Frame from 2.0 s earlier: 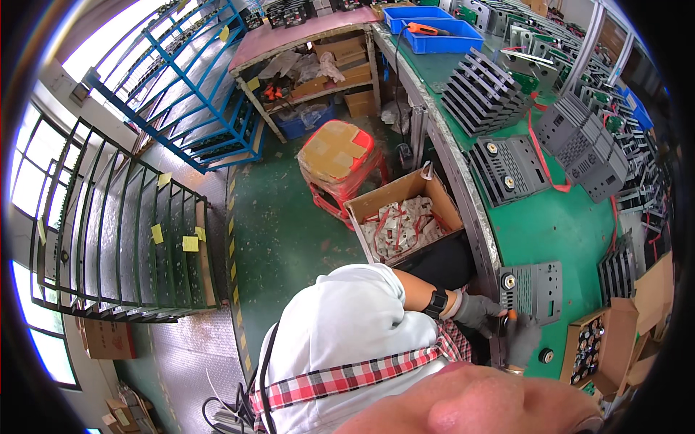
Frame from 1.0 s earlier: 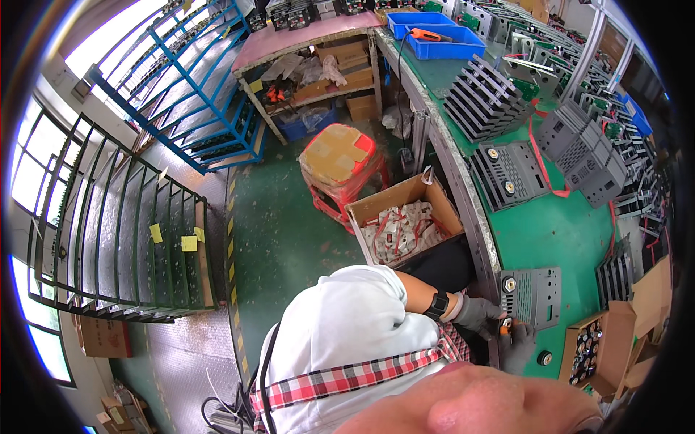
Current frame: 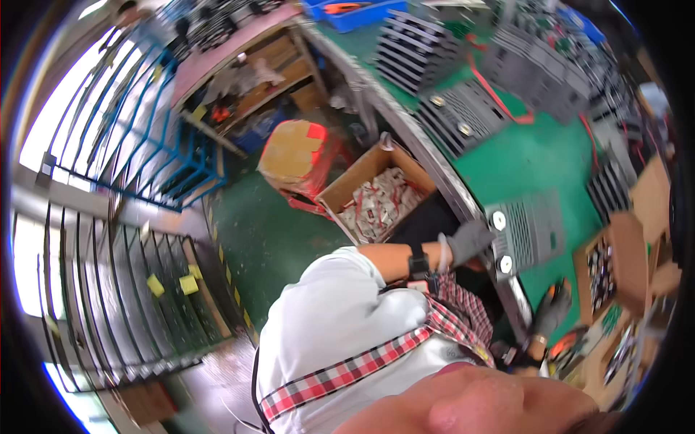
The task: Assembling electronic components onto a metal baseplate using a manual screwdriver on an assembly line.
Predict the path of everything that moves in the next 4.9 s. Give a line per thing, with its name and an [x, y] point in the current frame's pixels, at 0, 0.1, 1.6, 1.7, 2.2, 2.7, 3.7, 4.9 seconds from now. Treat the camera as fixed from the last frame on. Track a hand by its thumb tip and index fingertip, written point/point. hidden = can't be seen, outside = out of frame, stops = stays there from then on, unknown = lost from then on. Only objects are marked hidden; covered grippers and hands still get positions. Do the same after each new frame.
gray perforated metal baseplate: [526, 231] [532, 205] [473, 110] [472, 108] [480, 110] stops
gray perforated metal baseplate: hidden hidden hidden hidden hidden [539, 88] [561, 209] [534, 235]
round black connector with metal nut: [505, 264] [514, 241] [462, 122] [460, 121] [479, 125] stops
left hand: [493, 232]/[492, 238] [493, 207]/[496, 218] [444, 102]/[439, 112] [439, 95]/[431, 105] [559, 233]/[557, 228] [538, 79]/[537, 68] [528, 223]/[541, 226] [537, 295]/[539, 283]
right hand: [554, 293]/[565, 282] [554, 293]/[566, 282] [549, 301]/[564, 288] [549, 299]/[563, 287] [548, 298]/[563, 289] [543, 301]/[557, 290] [542, 288]/[554, 281] [559, 282]/[551, 278]

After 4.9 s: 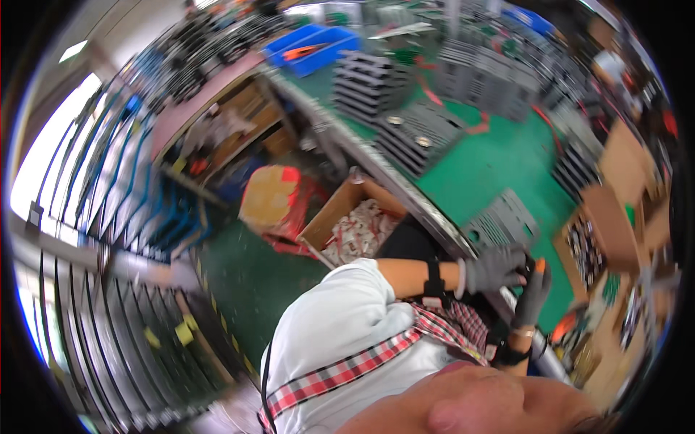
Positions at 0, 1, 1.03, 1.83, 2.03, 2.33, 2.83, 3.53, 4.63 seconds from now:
gray perforated metal baseplate: [501, 226] [501, 226] [501, 226] [492, 234] [487, 246] [486, 243] [497, 235] [499, 240] [498, 243]
round black connector with metal nut: [528, 267] [503, 265] [502, 265] [446, 256] [453, 253] [453, 253] [462, 250] stops
left hand: [518, 280]/[517, 268] [497, 248]/[504, 264] [497, 248]/[504, 263] [442, 246]/[451, 252] [447, 251]/[454, 254] [454, 259]/[462, 255] [463, 250]/[468, 242] [466, 268]/[469, 253] [463, 264]/[464, 253]
right hand: [537, 261]/[529, 260] [507, 267]/[508, 252] [506, 266]/[509, 251] [480, 251]/[480, 241] [478, 260]/[477, 249] [478, 256]/[477, 244] [470, 259]/[465, 243] [470, 260]/[467, 247] [476, 257]/[480, 252]

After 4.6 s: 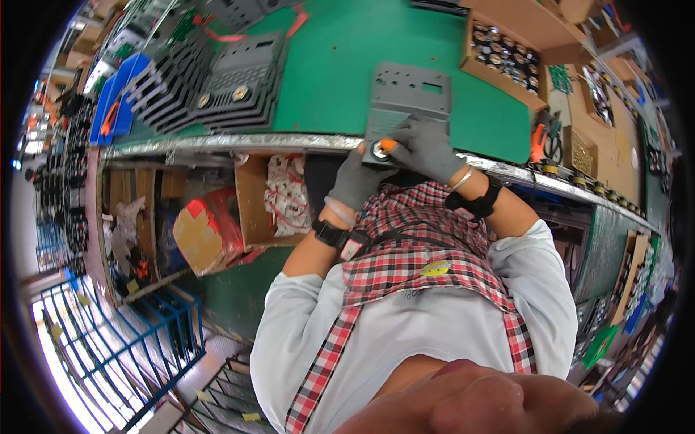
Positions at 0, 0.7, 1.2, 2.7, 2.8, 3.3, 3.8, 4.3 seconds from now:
gray perforated metal baseplate: [409, 112] [381, 101] [385, 95] [385, 95] [385, 95] [385, 95] [378, 117] [380, 117]
round black connector with metal nut: [381, 150] [352, 130] hidden [355, 130] [355, 130] [355, 130] [339, 145] [342, 142]
round black connector with metal nut: hidden [487, 62] [461, 63] [392, 144] [393, 145] [373, 149] [383, 160] [388, 161]
left hand: [387, 160]/[381, 147] [336, 123]/[341, 137] [384, 106]/[378, 98] [387, 139]/[398, 139] [382, 136]/[398, 135] [356, 137]/[377, 136] [368, 159]/[377, 158] [375, 173]/[386, 162]
right hand: [394, 148]/[394, 138] [486, 58]/[498, 55] [489, 65]/[463, 55] [401, 146]/[404, 129] [399, 149]/[400, 130] [384, 140]/[379, 122] [383, 124]/[379, 114] [389, 116]/[378, 113]

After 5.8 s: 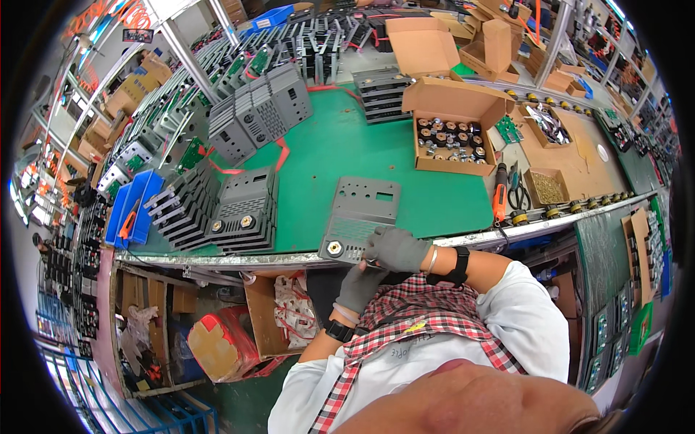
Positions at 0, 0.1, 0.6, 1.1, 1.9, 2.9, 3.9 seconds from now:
gray perforated metal baseplate: [361, 220] [359, 221] [359, 218] [363, 217] [363, 217] [366, 218] [237, 198]
round black connector with metal nut: [335, 248] [333, 249] [336, 248] [336, 243] [335, 244] [338, 239] [211, 219]
round black connector with metal nut: [372, 260] [371, 262] [374, 261] [374, 260] [374, 257] [377, 252] [242, 211]
right hand: [380, 261]/[370, 257] [380, 262]/[371, 256] [379, 260]/[371, 254] [378, 258]/[369, 259] [378, 248]/[383, 243] [387, 248]/[380, 236] [421, 222]/[415, 211]

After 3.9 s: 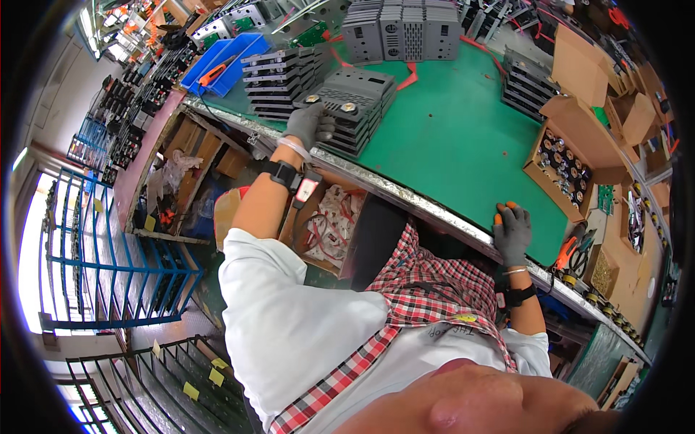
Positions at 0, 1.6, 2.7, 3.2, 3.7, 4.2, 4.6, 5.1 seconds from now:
gray perforated metal baseplate: hidden [400, 44] [389, 50] [482, 59] [486, 94] [453, 182] [479, 192] [489, 189]
round black connector with metal nut: hidden hidden [543, 176] [551, 168] [538, 191] [531, 216] [539, 203] [507, 217]
left hand: [323, 104]/[323, 114] [399, 39]/[402, 26] [381, 37]/[369, 35] [484, 50]/[476, 45] [485, 73]/[477, 71] [455, 235]/[460, 228] [478, 244]/[484, 235] [500, 226]/[508, 212]
right hand: [500, 220]/[501, 207] [547, 186]/[544, 169] [543, 186]/[546, 168] [550, 179]/[555, 160] [538, 197]/[539, 174] [527, 222]/[538, 204] [550, 215]/[542, 195] [527, 215]/[505, 203]

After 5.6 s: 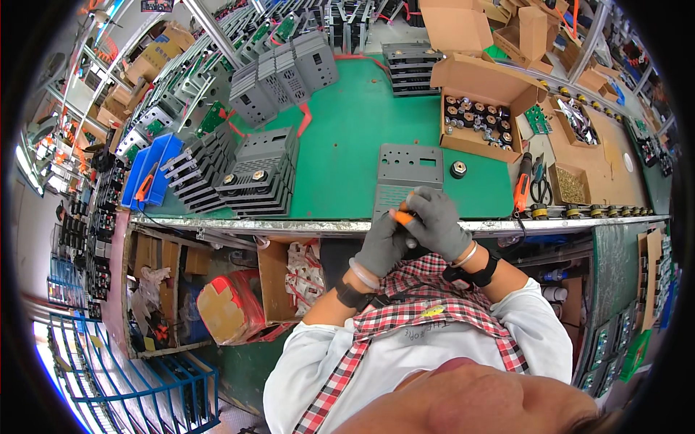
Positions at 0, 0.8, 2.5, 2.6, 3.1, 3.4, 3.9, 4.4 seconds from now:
gray perforated metal baseplate: [409, 182] [409, 182] [407, 206] [406, 206] [407, 201] [407, 195] stops
round black connector with metal nut: [404, 220] [399, 230] [385, 238] [385, 239] [384, 233] stops
left hand: [392, 210]/[412, 215] [381, 215]/[403, 211] [387, 248]/[391, 244] [386, 248]/[388, 240] [383, 238]/[383, 228] [367, 225]/[383, 220] stops
right hand: [408, 214]/[409, 203] [414, 232]/[396, 213] [396, 233]/[388, 221] [397, 232]/[389, 222] [388, 233]/[378, 222] [396, 237]/[387, 228] [390, 236]/[384, 223] [391, 230]/[389, 223]

